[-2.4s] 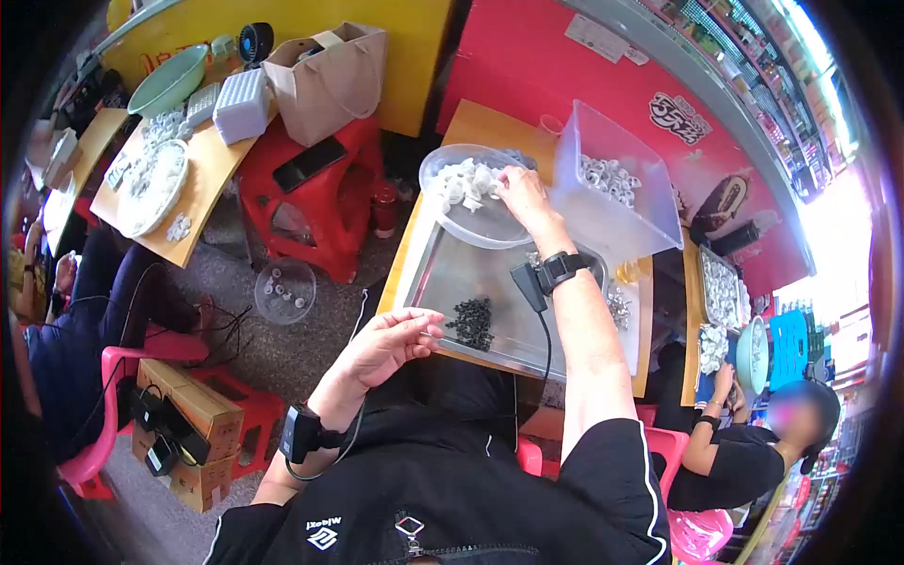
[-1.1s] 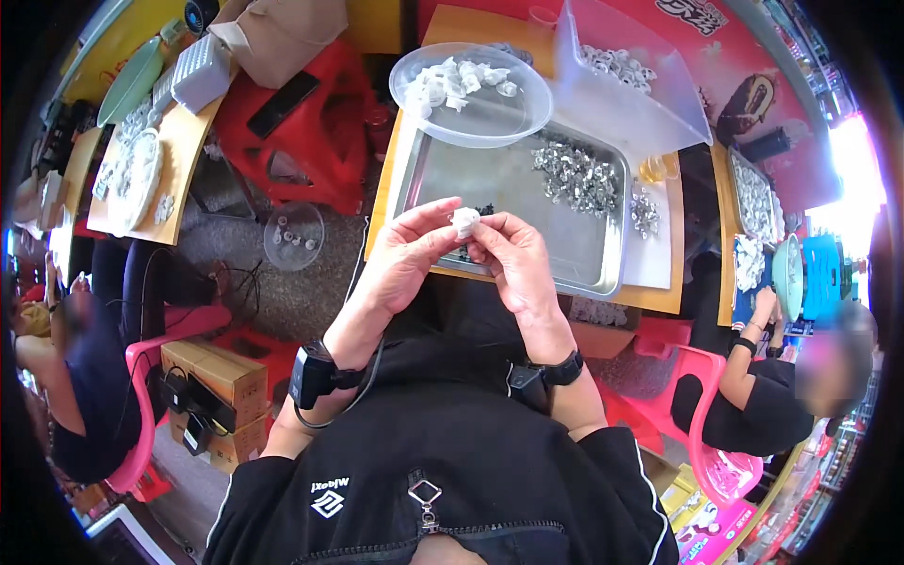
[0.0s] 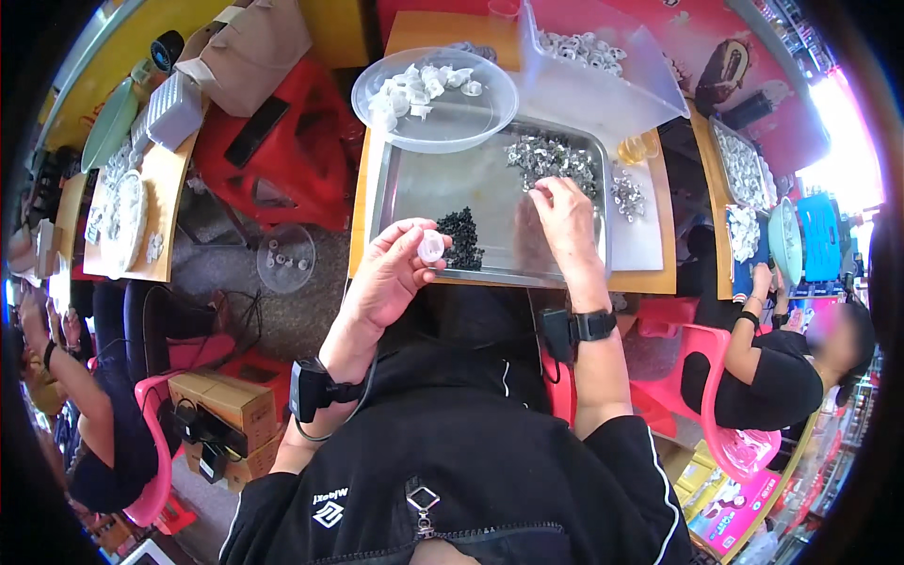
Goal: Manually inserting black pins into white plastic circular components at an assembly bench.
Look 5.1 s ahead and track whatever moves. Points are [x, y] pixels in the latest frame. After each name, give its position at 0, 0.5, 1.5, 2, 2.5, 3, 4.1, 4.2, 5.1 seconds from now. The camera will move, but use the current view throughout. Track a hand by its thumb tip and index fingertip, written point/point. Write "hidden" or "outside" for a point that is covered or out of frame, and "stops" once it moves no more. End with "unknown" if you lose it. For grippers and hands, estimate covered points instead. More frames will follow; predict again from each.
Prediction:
white plastic circular component: [431, 247] [437, 251] [436, 241] [438, 258] [441, 263] [419, 244] [440, 241] [440, 242] [440, 264]
small silver metal contact: hidden [529, 214] [440, 245] [441, 258] [430, 251] [419, 244] [440, 241] [440, 242] hidden
small black pin: hidden hidden hidden hidden hidden hidden [492, 220] [492, 220] [437, 250]
left hand: [409, 225]/[427, 225] [417, 238]/[440, 227] [416, 239]/[437, 227] [417, 244]/[445, 241] [422, 253]/[450, 249] [400, 241]/[421, 227] [416, 234]/[440, 223] [416, 234]/[440, 223] [419, 241]/[443, 248]
right hand: [533, 194]/[538, 189] [532, 214]/[529, 210] [452, 252]/[451, 241] [452, 264]/[446, 250] [451, 284]/[442, 263] [493, 191]/[488, 190] [502, 218]/[489, 212] [503, 217]/[490, 213] [452, 256]/[449, 243]

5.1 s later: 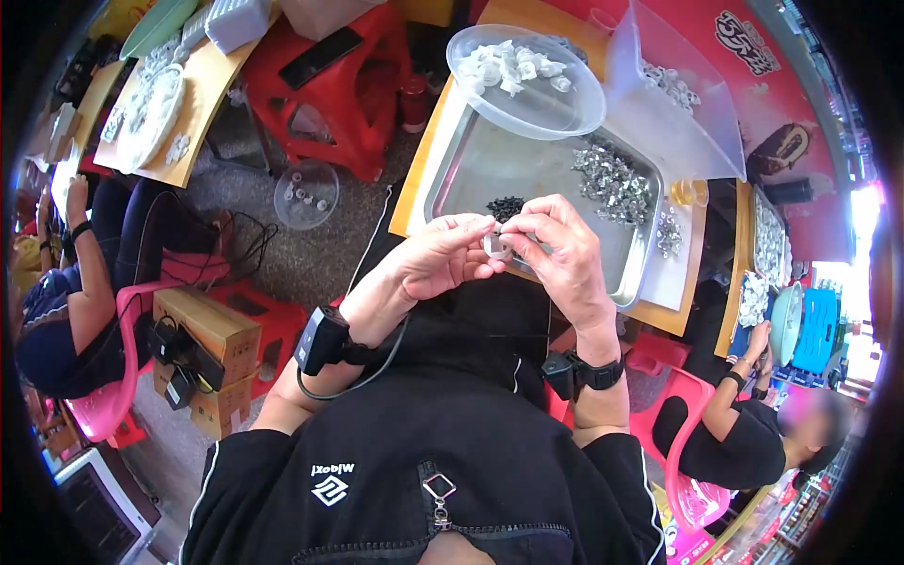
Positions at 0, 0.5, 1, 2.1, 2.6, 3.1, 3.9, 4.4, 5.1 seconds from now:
white plastic circular component: [494, 244] [490, 259] [491, 267] [670, 99] hidden hidden hidden hidden hidden
white plastic circular component: hidden hidden hidden hidden [564, 74] [549, 139] [493, 228] [489, 221] [499, 215]
small silver metal contact: hidden hidden hidden hidden hidden hidden hidden [593, 211] [518, 216]
left hand: [482, 216]/[501, 230] [486, 230]/[492, 244] [487, 232]/[495, 255] [474, 218]/[496, 235] [466, 225]/[492, 234] [476, 199]/[490, 178] [478, 215]/[481, 210] [474, 206]/[481, 200] [477, 200]/[493, 200]
right hand: [511, 240]/[514, 227] [506, 252]/[508, 242] [509, 267]/[505, 256] [682, 113]/[675, 108] [561, 79]/[567, 67] [565, 135]/[558, 113] [552, 223]/[552, 214] [598, 215]/[596, 211] [528, 221]/[524, 211]

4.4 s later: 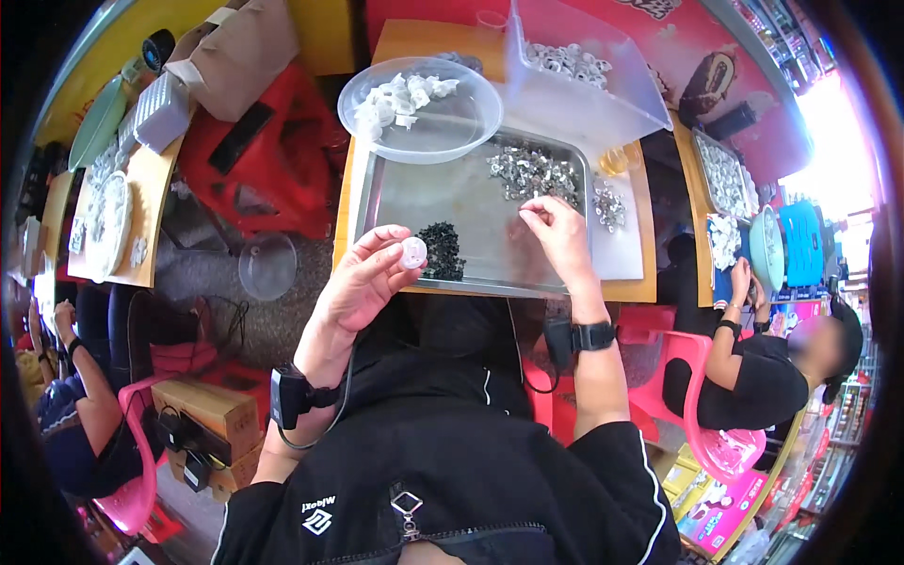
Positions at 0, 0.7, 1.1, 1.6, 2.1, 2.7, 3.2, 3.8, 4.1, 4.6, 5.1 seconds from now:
small silver metal contact: [523, 210] [438, 241] [418, 252] hidden hidden [397, 256] [413, 251] [423, 255] [424, 257] [423, 261] hidden
left hand: [393, 244]/[401, 235] [396, 237]/[413, 232] [394, 240]/[408, 237] [397, 243]/[413, 250] [398, 248]/[413, 257] [371, 241]/[398, 246] [389, 235]/[415, 237] [398, 239]/[423, 240] [400, 241]/[426, 243] [401, 244]/[426, 247] unknown
right hand: [529, 212]/[526, 209] [448, 242]/[442, 234] [433, 257]/[426, 246] [425, 281]/[411, 261] [428, 292]/[411, 269] [460, 224]/[456, 217] [476, 225]/[470, 219] [485, 226]/[471, 220] stops

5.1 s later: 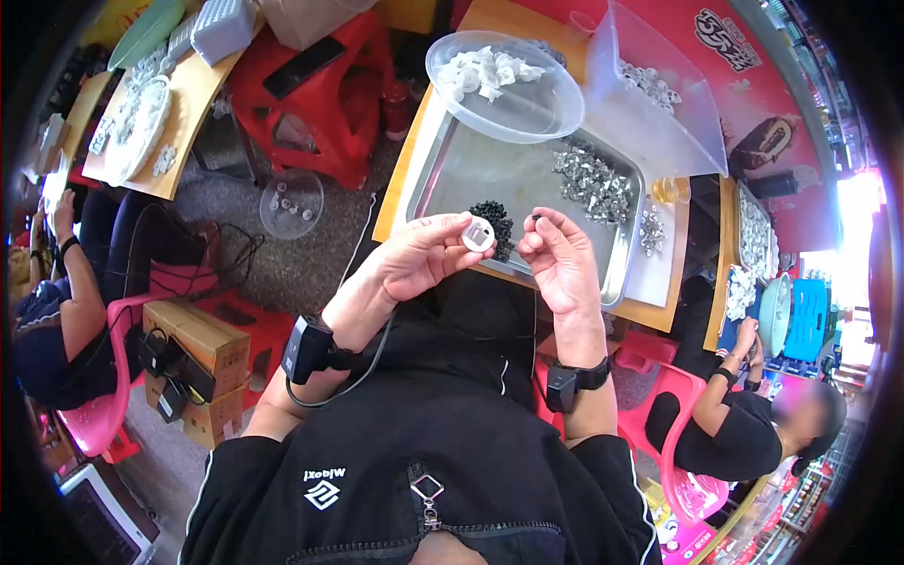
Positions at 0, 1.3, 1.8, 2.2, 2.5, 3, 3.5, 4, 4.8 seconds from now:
white plastic circular component: hidden [474, 247] [474, 257] [471, 265] [473, 270] [478, 273] hidden hidden hidden
white plastic circular component: hidden hidden hidden hidden hidden hidden hidden [499, 90] [487, 236]
small black pin: [537, 219] [478, 240] hidden hidden hidden hidden hidden hidden hidden
right hand: [544, 223]/[536, 209] [488, 248]/[491, 237] [486, 253]/[490, 242] [487, 261]/[485, 249] [487, 267]/[485, 253] [492, 268]/[497, 257] [626, 89]/[621, 82] [498, 104]/[507, 94] [585, 207]/[586, 199]

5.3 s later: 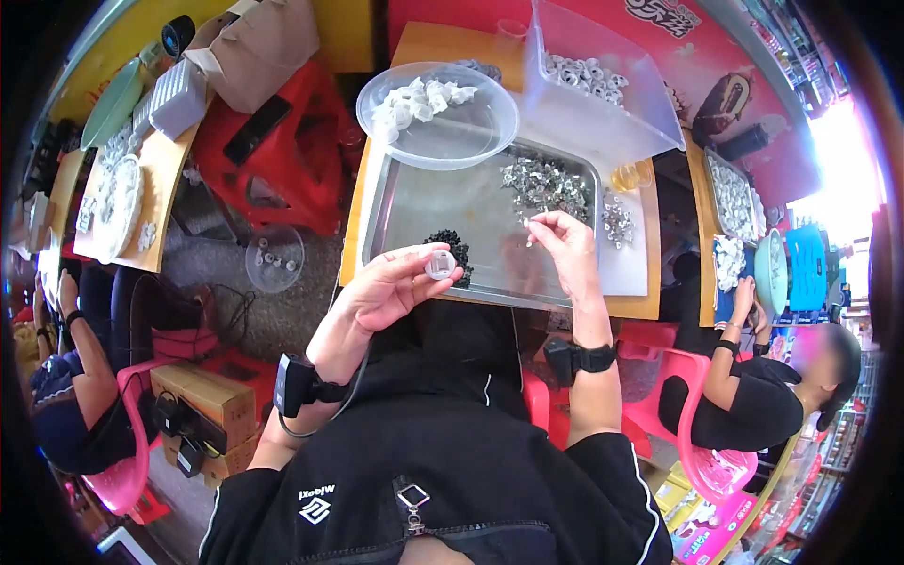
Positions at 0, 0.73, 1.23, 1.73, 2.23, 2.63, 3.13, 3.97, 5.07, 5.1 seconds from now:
small silver metal contact: [525, 222] [532, 241] hidden hidden hidden hidden hidden hidden hidden hidden
small silver metal contact: hidden hidden [462, 182] [475, 195] [488, 209] [503, 212] [463, 231] [427, 250] hidden hidden
right hand: [529, 228]/[528, 221] [544, 227]/[539, 222] [511, 224]/[511, 220] [462, 195]/[464, 181] [499, 209]/[495, 206] [518, 219]/[511, 214] [485, 234]/[475, 228] [447, 261]/[447, 249] [452, 294]/[443, 279] [452, 295]/[443, 281]

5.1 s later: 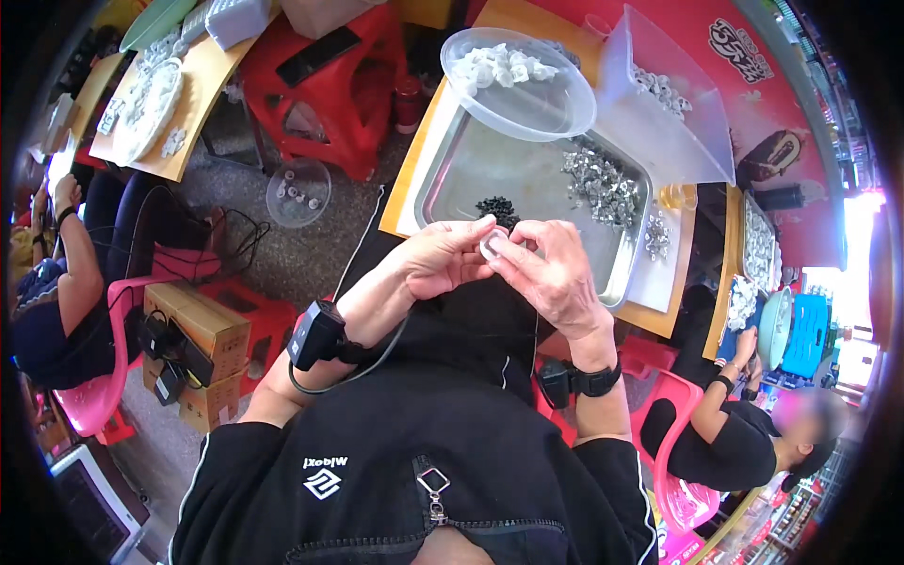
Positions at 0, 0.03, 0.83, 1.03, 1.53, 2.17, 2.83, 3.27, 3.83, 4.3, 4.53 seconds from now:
white plastic circular component: [493, 246] [493, 246] [471, 225] [474, 224] [485, 225] [495, 230] [487, 238] [489, 246] [491, 254] [491, 256] [485, 259]
small silver metal contact: hidden hidden [473, 225] [475, 225] [486, 225] [495, 229] hidden hidden hidden hidden hidden
small black pin: hidden hidden hidden [516, 241] [544, 223] [535, 226] [488, 231] [490, 238] [495, 246] hidden hidden
left hand: [485, 215]/[499, 229] [485, 216]/[498, 230] [453, 203]/[475, 211] [454, 204]/[475, 212] [465, 203]/[486, 209] [480, 204]/[499, 214] [478, 206]/[489, 222] [485, 214]/[491, 230] [491, 218]/[491, 241] [491, 216]/[493, 243] [491, 218]/[495, 250]
right hand: [503, 263]/[499, 246] [502, 265]/[498, 248] [533, 241]/[531, 233] [524, 243]/[525, 236] [549, 224]/[550, 213] [543, 227]/[538, 218] [499, 238]/[500, 225] [500, 243]/[504, 231] [504, 248]/[508, 239] [500, 252]/[505, 241] [501, 259]/[502, 247]

